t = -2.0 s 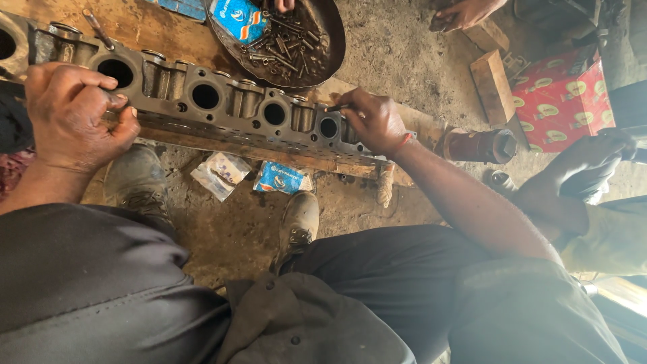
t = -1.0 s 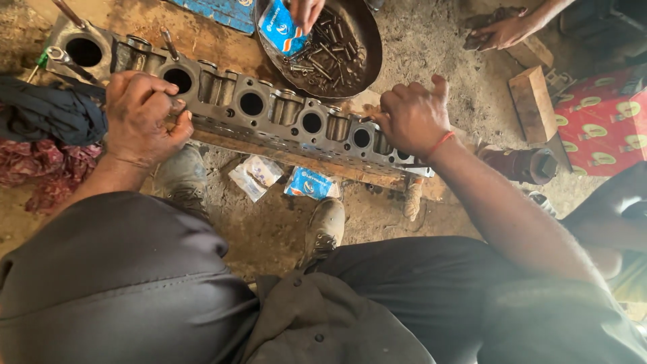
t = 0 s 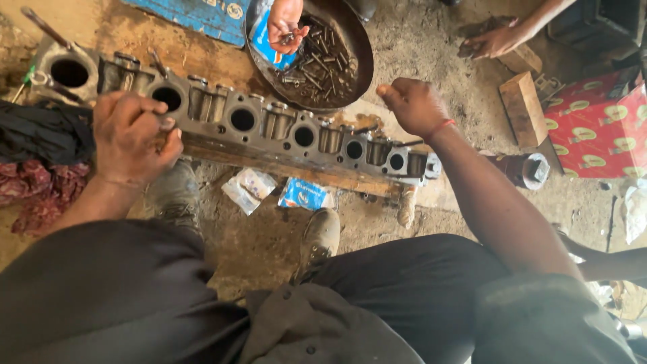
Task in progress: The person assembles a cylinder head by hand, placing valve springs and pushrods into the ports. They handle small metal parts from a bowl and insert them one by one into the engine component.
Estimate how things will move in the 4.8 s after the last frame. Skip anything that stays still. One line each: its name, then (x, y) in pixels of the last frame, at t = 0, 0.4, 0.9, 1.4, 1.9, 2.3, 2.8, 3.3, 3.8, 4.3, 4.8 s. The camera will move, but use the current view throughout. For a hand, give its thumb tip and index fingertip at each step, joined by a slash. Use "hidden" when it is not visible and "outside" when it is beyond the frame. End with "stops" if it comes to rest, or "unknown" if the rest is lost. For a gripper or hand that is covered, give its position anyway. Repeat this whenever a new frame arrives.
left hand: (171, 131)/(160, 130) (174, 141)/(162, 136) (173, 141)/(165, 141) (165, 152)/(164, 148) (159, 162)/(156, 159) (161, 162)/(158, 159) (165, 150)/(166, 146) (167, 158)/(169, 146) (165, 166)/(165, 157) (168, 155)/(163, 153) (172, 148)/(168, 145)
right hand: (376, 91)/(390, 104) (340, 95)/(347, 91) (327, 84)/(332, 85) (348, 76)/(343, 67) (343, 65)/(337, 56) (327, 100)/(322, 93) (340, 104)/(336, 101) (327, 64)/(323, 63) (306, 57)/(313, 46) (296, 83)/(288, 77) (342, 59)/(338, 47)

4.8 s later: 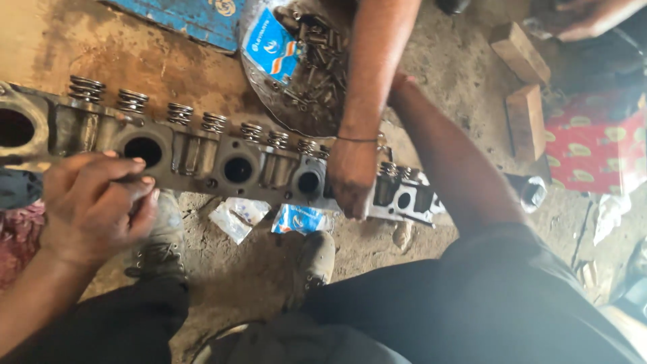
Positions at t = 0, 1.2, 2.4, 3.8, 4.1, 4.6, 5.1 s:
bunch of dark metal studs: hidden (465, 276) (392, 222) (274, 173) (243, 157) (207, 151) (248, 155)
dark threaded metal stud: hidden hidden (431, 224) (402, 202) (383, 195) (401, 171) (374, 200)
left hand: (150, 189)/(145, 189) (455, 349)/(413, 285) (333, 188)/(414, 192) (224, 134)/(274, 144) (182, 120)/(220, 112) (133, 112)/(172, 102) (197, 112)/(224, 110)
right hand: (350, 70)/(346, 55) (464, 285)/(445, 262) (429, 221)/(424, 198) (408, 197)/(407, 193) (401, 185)/(393, 178) (388, 170)/(388, 169) (384, 196)/(381, 194)

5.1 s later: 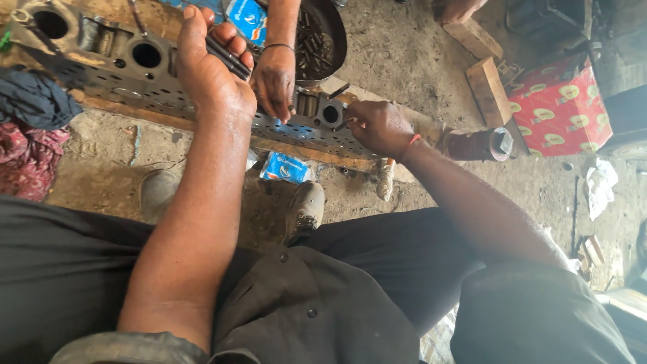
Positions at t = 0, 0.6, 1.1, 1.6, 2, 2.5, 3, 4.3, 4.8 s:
bunch of dark metal studs: (227, 59) (225, 64) (235, 72) (238, 71) (238, 72) (239, 72) (245, 61) (152, 110) (119, 62)
dark threaded metal stud: hidden hidden hidden hidden hidden hidden hidden (191, 41) (173, 46)
left hand: (186, 11)/(207, 18) (186, 17)/(205, 26) (198, 27)/(219, 35) (204, 27)/(222, 37) (204, 26)/(223, 35) (206, 24)/(224, 33) (184, 18)/(237, 23) (148, 90)/(140, 84) (126, 45)/(108, 25)
right hand: (351, 120)/(347, 117) (351, 121)/(357, 117) (341, 120)/(355, 119) (338, 125)/(348, 107) (338, 126)/(355, 118) (340, 125)/(351, 119) (332, 101)/(346, 95) (199, 34)/(197, 32) (184, 34)/(180, 32)

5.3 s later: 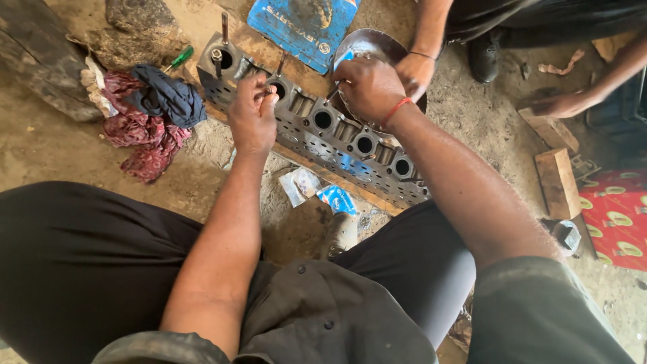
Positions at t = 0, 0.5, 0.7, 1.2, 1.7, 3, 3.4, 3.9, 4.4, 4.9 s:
bunch of dark metal studs: (265, 91) (285, 86) (278, 86) (259, 86) (263, 92) (271, 98) (269, 98) (270, 99) (271, 100) hidden
left hand: (275, 87)/(267, 70) (283, 89)/(285, 78) (250, 85)/(255, 74) (267, 98)/(268, 89) (266, 99)/(271, 94) (270, 100)/(276, 93) (268, 96)/(274, 97) (276, 94)/(252, 83) (262, 96)/(274, 93) (285, 87)/(271, 86)
right hand: (343, 83)/(337, 80) (346, 88)/(341, 88) (341, 88)/(340, 86) (332, 96)/(340, 87) (325, 88)/(344, 100) (431, 67)/(440, 70) (463, 86)/(468, 84) (454, 100)/(454, 97) (451, 108)/(452, 103) (424, 120)/(432, 112)

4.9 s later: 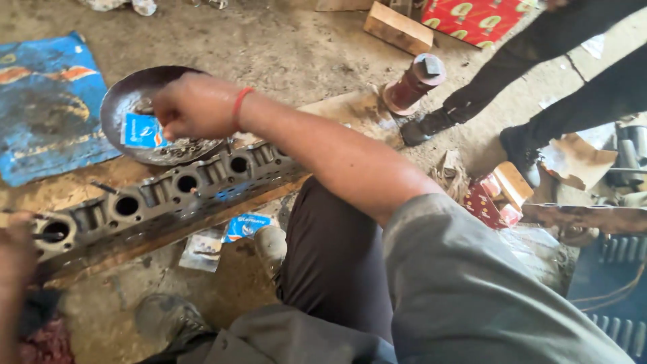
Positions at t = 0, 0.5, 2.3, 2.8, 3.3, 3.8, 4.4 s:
left hand: (59, 219)/(50, 228) (16, 97)/(35, 137) (8, 208)/outside outside (4, 202)/outside outside outside
right hand: (165, 136)/(169, 121) (135, 109)/(124, 109) unknown

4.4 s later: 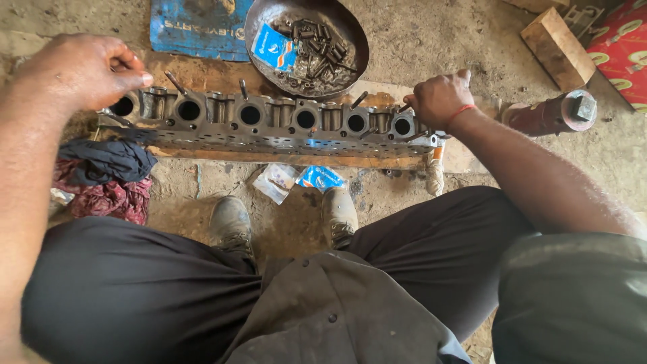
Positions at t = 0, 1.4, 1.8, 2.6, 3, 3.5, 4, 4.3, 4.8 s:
left hand: (150, 82)/(134, 69) (262, 54)/(242, 77) (222, 71)/(218, 75) (74, 38)/(88, 86) (79, 49)/(88, 81) (66, 40)/(89, 89) (98, 88)/(98, 98) (185, 45)/(157, 48) (173, 24)/(173, 68)
right hand: (406, 98)/(424, 108) (390, 76)/(399, 68) (384, 80)/(392, 71) (386, 88)/(393, 77) (383, 82)/(391, 71) (400, 86)/(408, 77) (378, 89)/(385, 77) (387, 87)/(394, 75) (395, 98)/(402, 87)

